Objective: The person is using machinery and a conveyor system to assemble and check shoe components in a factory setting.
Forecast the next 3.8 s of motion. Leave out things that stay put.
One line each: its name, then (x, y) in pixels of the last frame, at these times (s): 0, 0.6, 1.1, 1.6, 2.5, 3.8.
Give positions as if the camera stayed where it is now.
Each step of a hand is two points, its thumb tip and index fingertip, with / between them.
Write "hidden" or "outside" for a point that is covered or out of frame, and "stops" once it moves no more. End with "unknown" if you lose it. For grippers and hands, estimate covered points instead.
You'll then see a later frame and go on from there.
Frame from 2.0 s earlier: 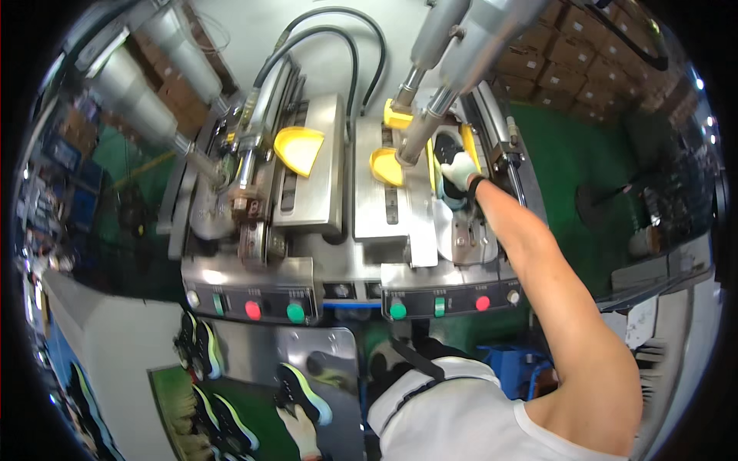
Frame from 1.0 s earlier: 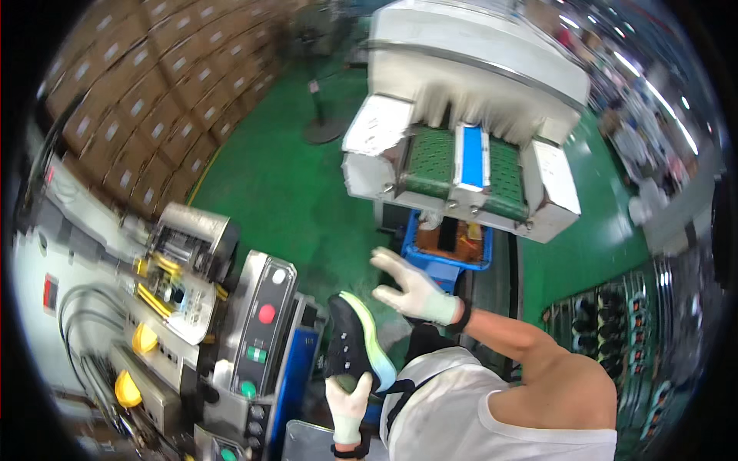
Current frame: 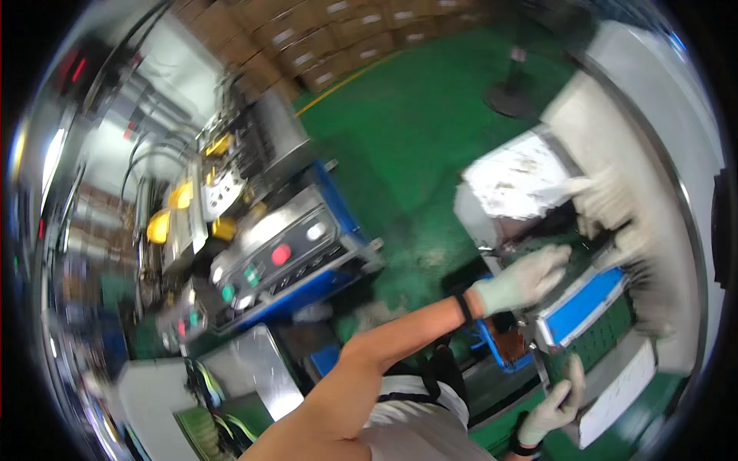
black sneaker with green-blue sole: (238, 432) (238, 432) (243, 427) (273, 387) (279, 392) (252, 386)
left hand: (551, 279)/(555, 264) (235, 437)/(235, 440) (242, 426)/(235, 427) (272, 403)/(259, 393) (274, 394)/(268, 385) (216, 393)/(201, 392)
right hand: (563, 382)/(573, 364) (396, 338)/(400, 329) (326, 353)/(327, 340) (314, 393)/(292, 364) (309, 393)/(293, 376) (248, 386)/(251, 377)

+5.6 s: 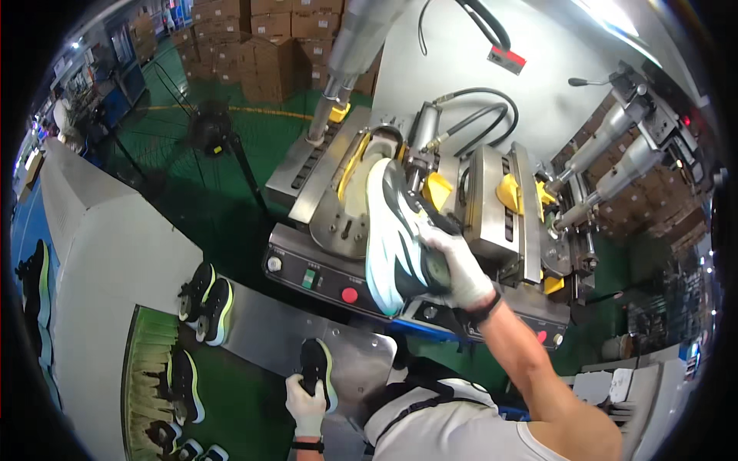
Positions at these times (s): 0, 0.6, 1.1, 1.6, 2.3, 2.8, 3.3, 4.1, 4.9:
black sneaker with green-blue sole: hidden hidden hidden hidden hidden (526, 238) (526, 238) (526, 255) (350, 360)
black sneaker with green-blue sole: (398, 236) (386, 182) (384, 179) (361, 170) (361, 170) (361, 170) hidden hidden hidden
black sneaker with green-blue sole: (317, 371) (311, 386) (307, 394) (300, 385) (314, 396) stops
black sneaker with green-blue sole: (214, 454) (214, 454) (214, 454) (214, 454) outside (243, 449) (527, 369) (568, 318) (529, 231)
left hand: (320, 381)/(300, 375) (321, 406)/(303, 405) (322, 409)/(304, 409) (317, 402)/(300, 400) outside (241, 448)/(232, 443) (551, 341)/(566, 325) (514, 254)/(504, 244) (352, 384)/(329, 378)
right hand: (431, 243)/(419, 230) (361, 165)/(365, 166) (368, 144)/(379, 146) (352, 171)/(358, 147) (396, 396)/(396, 370) (339, 457)/(340, 422) (521, 389)/(520, 368) (574, 333)/(567, 327) (519, 237)/(525, 230)

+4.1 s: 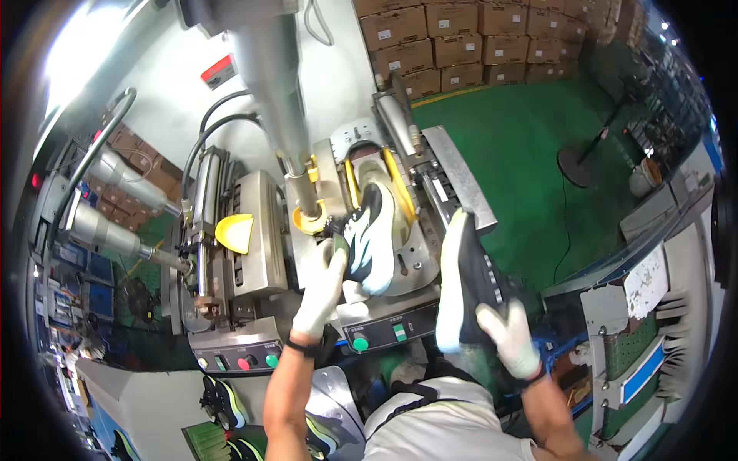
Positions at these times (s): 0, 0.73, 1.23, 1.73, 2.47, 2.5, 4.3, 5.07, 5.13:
black sneaker with green-blue sole: (369, 236) (322, 394) (304, 424) (297, 420) (301, 411) (300, 413) hidden hidden hidden
black sneaker with green-blue sole: (467, 282) (393, 181) hidden hidden hidden hidden hidden hidden hidden
black sneaker with green-blue sole: (231, 403) (231, 403) (231, 403) (231, 403) (231, 403) (231, 403) (657, 333) hidden hidden
left hand: (341, 256)/(336, 244) (340, 410)/(324, 412) (304, 434)/(283, 429) (124, 458)/outside (183, 417)/(169, 414) (199, 415)/(185, 411) (630, 369)/(641, 349) outside (266, 460)/outside
right hand: (476, 309)/(476, 292) (378, 202)/(387, 185) (375, 348)/(359, 308) (334, 412)/(327, 393) (339, 412)/(344, 397) (336, 415)/(340, 397) (660, 379)/(668, 370) (469, 399)/(474, 390) (468, 408)/(475, 398)

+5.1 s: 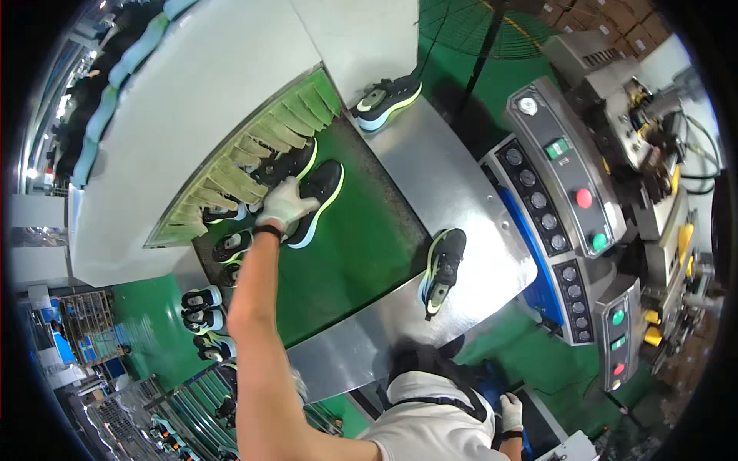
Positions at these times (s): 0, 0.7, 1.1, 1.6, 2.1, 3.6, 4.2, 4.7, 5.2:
black sneaker with green-blue sole: hidden (636, 124) (636, 124) (606, 115) (630, 125) (390, 308) stops
black sneaker with green-blue sole: (315, 202) (440, 303) (626, 286) (639, 315) (655, 277) (625, 125) stops
left hand: (314, 203)/(293, 185) (411, 316)/(412, 284) (614, 227)/(630, 201) (607, 123)/(600, 88) (632, 119)/(622, 73) (448, 73)/(420, 28) unknown
right hand: (500, 396)/(502, 394) (468, 317)/(453, 316) (619, 322)/(614, 290) (632, 358)/(630, 329) (651, 314)/(647, 290) unknown

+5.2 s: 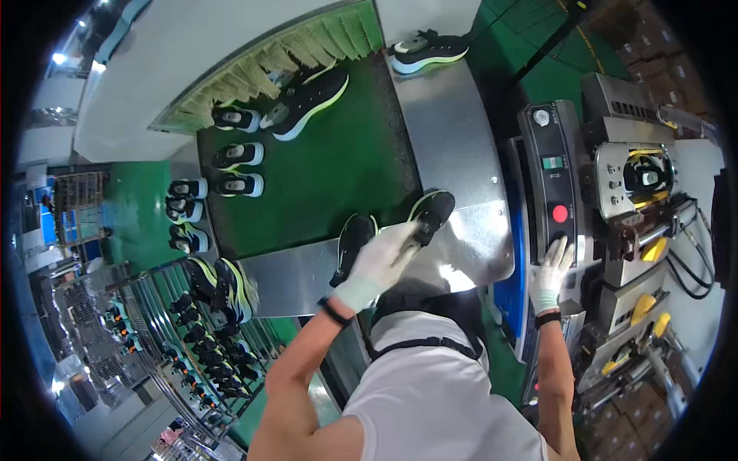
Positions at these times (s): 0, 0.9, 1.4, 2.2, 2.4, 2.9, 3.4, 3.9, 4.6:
black sneaker with green-blue sole: (355, 245) (417, 116) (433, 120) stops
black sneaker with green-blue sole: (429, 216) (415, 222) (420, 222) (411, 233) stops
black sneaker with green-blue sole: hidden hidden hidden (617, 347) (617, 347) (617, 347) (613, 347) (478, 291) (474, 252)
black sneaker with green-blue sole: (236, 184) (236, 184) (239, 192) (464, 282) (529, 341) (546, 414) (555, 418) (609, 323) hidden
left hand: (414, 254)/(413, 226) (413, 136)/(409, 112) (230, 188)/(225, 183) (498, 214)/(483, 240) (585, 315)/(567, 315) (621, 362)/(634, 343) (619, 341)/(620, 331) (467, 297)/(464, 279) (438, 280)/(433, 245)
right hand: (538, 269)/(558, 243) (413, 224)/(432, 210) (424, 230)/(440, 212) (447, 324)/(498, 297) (503, 374)/(555, 354) (542, 433)/(549, 420) (549, 432)/(556, 425) (617, 312)/(611, 319) (535, 316)/(572, 309)

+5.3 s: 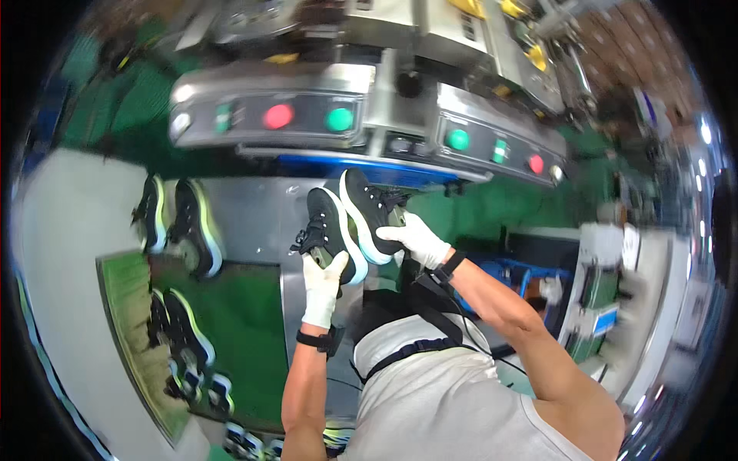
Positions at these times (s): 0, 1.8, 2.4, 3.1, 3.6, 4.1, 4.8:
black sneaker with green-blue sole: (188, 328) (188, 328) (215, 325) (311, 283) (332, 274) stops
left hand: (341, 259)/(317, 240) (222, 329)/(218, 329) (219, 340)/(209, 337) (289, 294)/(283, 295) (324, 299)/(311, 256) (323, 291)/(317, 263) (324, 291)/(317, 261)
right hand: (375, 239)/(371, 223) (478, 287)/(478, 287) (396, 266)/(398, 250) (352, 266)/(343, 251) (382, 293)/(364, 247) (367, 290)/(348, 249) (366, 284)/(337, 254)

